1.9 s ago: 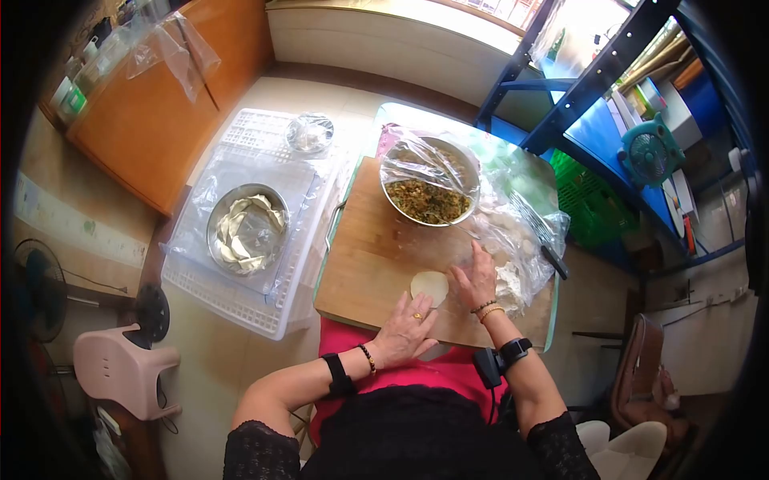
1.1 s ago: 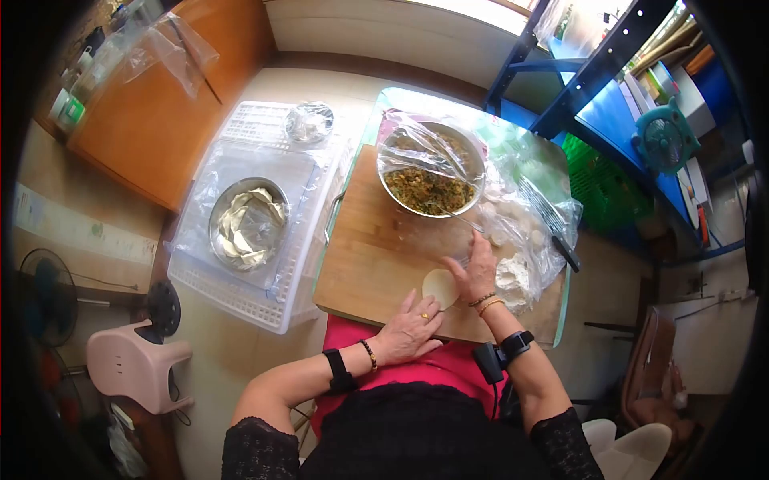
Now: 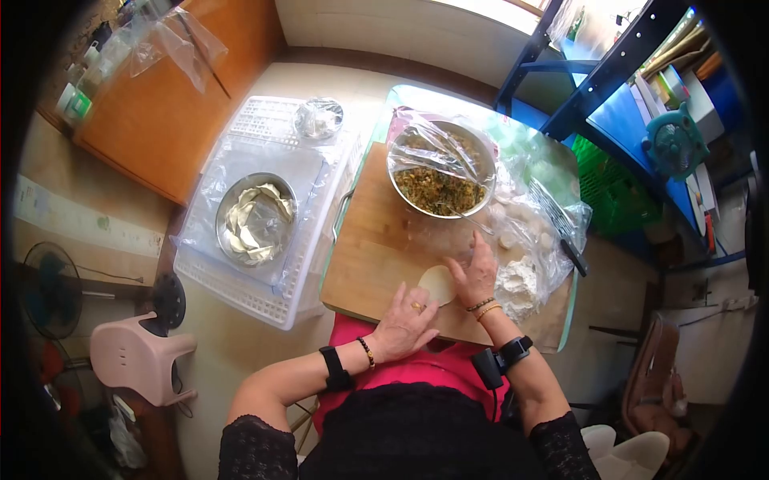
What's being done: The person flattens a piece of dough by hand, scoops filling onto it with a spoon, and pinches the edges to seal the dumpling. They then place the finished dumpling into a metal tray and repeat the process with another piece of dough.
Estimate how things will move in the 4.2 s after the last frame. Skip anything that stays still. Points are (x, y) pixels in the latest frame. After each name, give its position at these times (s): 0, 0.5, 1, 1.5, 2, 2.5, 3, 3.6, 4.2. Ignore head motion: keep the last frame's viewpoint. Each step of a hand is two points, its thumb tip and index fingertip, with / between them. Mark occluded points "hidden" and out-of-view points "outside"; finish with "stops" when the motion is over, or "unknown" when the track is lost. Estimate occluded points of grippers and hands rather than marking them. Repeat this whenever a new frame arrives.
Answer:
round dough wrapper: (437, 286) (446, 283) (434, 284) (424, 282) (420, 285) (426, 278) (416, 270) (448, 285) (439, 278)
small clear cup: (464, 256) (460, 279) (480, 277) (502, 276) (525, 273) (545, 312) (527, 314) (516, 319) hidden
left hand: (433, 334)/(436, 301) (443, 342)/(447, 310) (436, 338)/(437, 306) (432, 334)/(432, 304) (462, 341)/(472, 312) (455, 309)/(450, 270) (437, 312)/(432, 269) (452, 328)/(464, 292) (434, 341)/(439, 309)
right hand: (450, 261)/(476, 232) (442, 287)/(466, 251) (433, 284)/(450, 248) (429, 281)/(442, 243) (512, 278)/(530, 256) (530, 310)/(550, 291) (510, 317)/(534, 294) (498, 326)/(526, 299) (435, 282)/(457, 248)

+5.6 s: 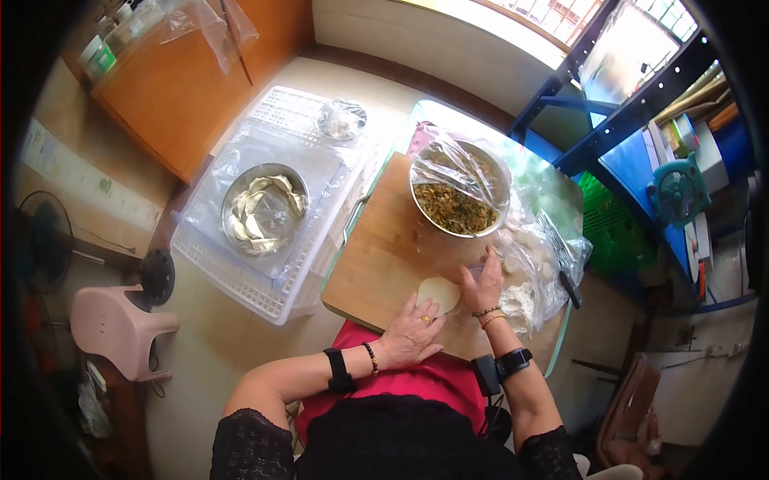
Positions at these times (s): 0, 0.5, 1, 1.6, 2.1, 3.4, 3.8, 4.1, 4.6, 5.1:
round dough wrapper: hidden (433, 293) (423, 289) (449, 302) (441, 298) (449, 302) (436, 295) (446, 301) (452, 308) (437, 298)
small clear cup: (475, 266) (466, 261) (471, 260) (476, 281) (465, 278) (488, 277) (469, 283) (481, 287) (473, 281) hidden
right hand: (457, 269)/(485, 248) (452, 270)/(479, 240) (456, 268)/(482, 245) (457, 287)/(490, 261) (450, 283)/(476, 257) (471, 278)/(501, 255) (455, 288)/(480, 258) (469, 300)/(495, 269) (459, 285)/(486, 256) (438, 299)/(458, 267)

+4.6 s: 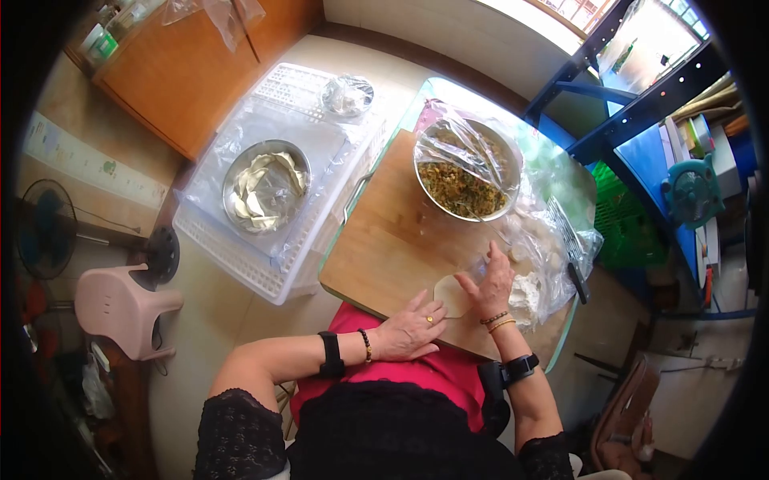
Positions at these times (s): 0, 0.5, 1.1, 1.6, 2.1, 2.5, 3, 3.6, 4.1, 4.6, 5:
round dough wrapper: (453, 295) (439, 285) (437, 286) (432, 286) (434, 290) (431, 292) (444, 304) (446, 291) (430, 283) stops
left hand: (434, 349)/(444, 323) (433, 345)/(442, 316) (424, 345)/(434, 317) (425, 342)/(437, 313) (424, 343)/(437, 313) (419, 343)/(430, 310) (424, 355)/(437, 332) (432, 346)/(444, 316) (423, 348)/(435, 320) (419, 340)/(427, 309) (415, 319)/(418, 286)
right hand: (462, 271)/(492, 242) (440, 285)/(462, 252) (429, 283)/(448, 247) (433, 282)/(455, 248) (460, 269)/(488, 240) (466, 260)/(497, 236) (444, 290)/(468, 259) (459, 284)/(488, 255) (431, 283)/(448, 248) (429, 275)/(442, 240) (464, 271)/(489, 238)

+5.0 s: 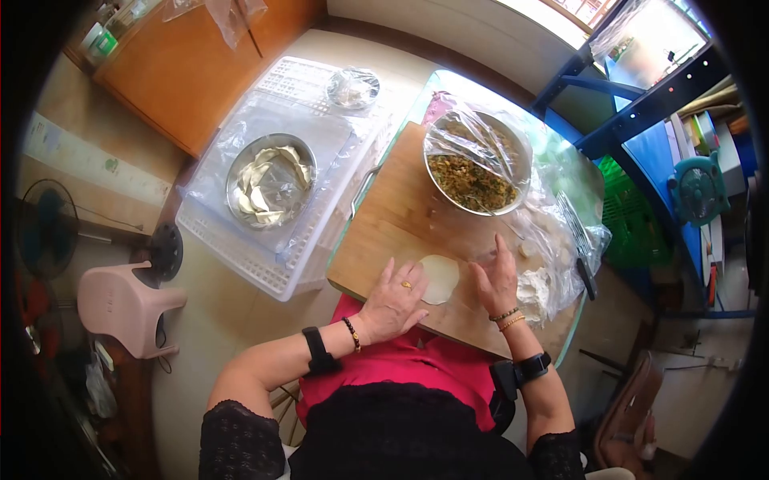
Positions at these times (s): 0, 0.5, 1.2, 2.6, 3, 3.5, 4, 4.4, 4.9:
round dough wrapper: (436, 278) (454, 288) (446, 285) (436, 284) (441, 279) (453, 280) (461, 282) (462, 276) hidden
small clear cup: (485, 257) (481, 256) (474, 255) (505, 251) (505, 251) (505, 251) hidden hidden hidden
metal spoon: (502, 224) (502, 224) (502, 224) (502, 224) (502, 224) (502, 224) (493, 225) (485, 205) (482, 211)
left hand: (425, 316)/(428, 282) (444, 349)/(457, 319) (437, 346)/(447, 317) (402, 288)/(403, 281) (403, 281)/(408, 291) (446, 277)/(456, 283) (454, 268)/(473, 265) (455, 255)/(479, 261) unknown
right hand: (474, 266)/(500, 233) (458, 292)/(474, 256) (461, 265)/(488, 234) (464, 278)/(464, 268) (432, 306)/(434, 303) (438, 302)/(448, 303) (500, 238)/(509, 213) (503, 227)/(502, 214) (500, 224)/(496, 214)

